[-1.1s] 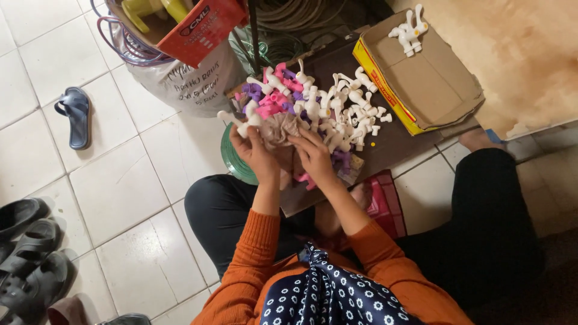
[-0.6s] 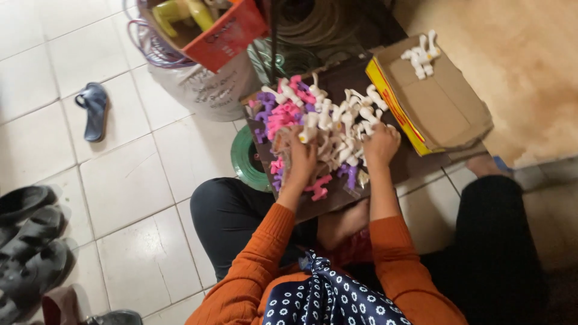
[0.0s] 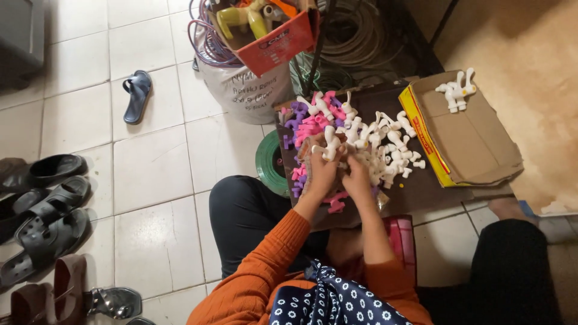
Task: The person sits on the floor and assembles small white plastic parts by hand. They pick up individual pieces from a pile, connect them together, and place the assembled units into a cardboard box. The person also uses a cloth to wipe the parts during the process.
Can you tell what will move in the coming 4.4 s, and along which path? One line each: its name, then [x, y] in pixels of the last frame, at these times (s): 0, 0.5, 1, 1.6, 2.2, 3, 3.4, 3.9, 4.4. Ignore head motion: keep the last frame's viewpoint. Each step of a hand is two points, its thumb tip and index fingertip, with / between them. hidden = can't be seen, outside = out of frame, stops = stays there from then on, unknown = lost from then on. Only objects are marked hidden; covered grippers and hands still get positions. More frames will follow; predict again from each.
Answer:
white plastic faucet: [330, 147] [341, 158] [343, 165] stops
small white plastic nozzle: hidden [376, 157] [367, 162] [368, 166] stops
left hand: [349, 147]/[333, 132] [350, 158]/[344, 148] [356, 164]/[349, 153] [362, 170]/[355, 155] [362, 172]/[359, 157] [355, 167]/[352, 152] [359, 166]/[356, 155] [358, 164]/[356, 155] [354, 165]/[352, 159]
right hand: [339, 168]/[340, 160] [367, 159]/[378, 152] [357, 164]/[365, 157] [360, 166]/[365, 156] [362, 164]/[365, 158] [353, 171]/[364, 155] [355, 167]/[361, 155] [353, 170]/[361, 157] [350, 173]/[362, 155]

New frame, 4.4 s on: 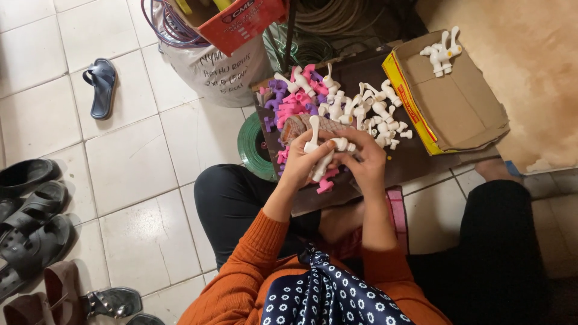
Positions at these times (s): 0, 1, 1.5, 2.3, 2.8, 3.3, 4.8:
right hand: [332, 152]/[342, 132] [334, 149]/[341, 137] [341, 143]/[341, 137] [333, 148]/[339, 136] [330, 147]/[336, 135] [330, 149]/[337, 141] [366, 135]/[347, 134]

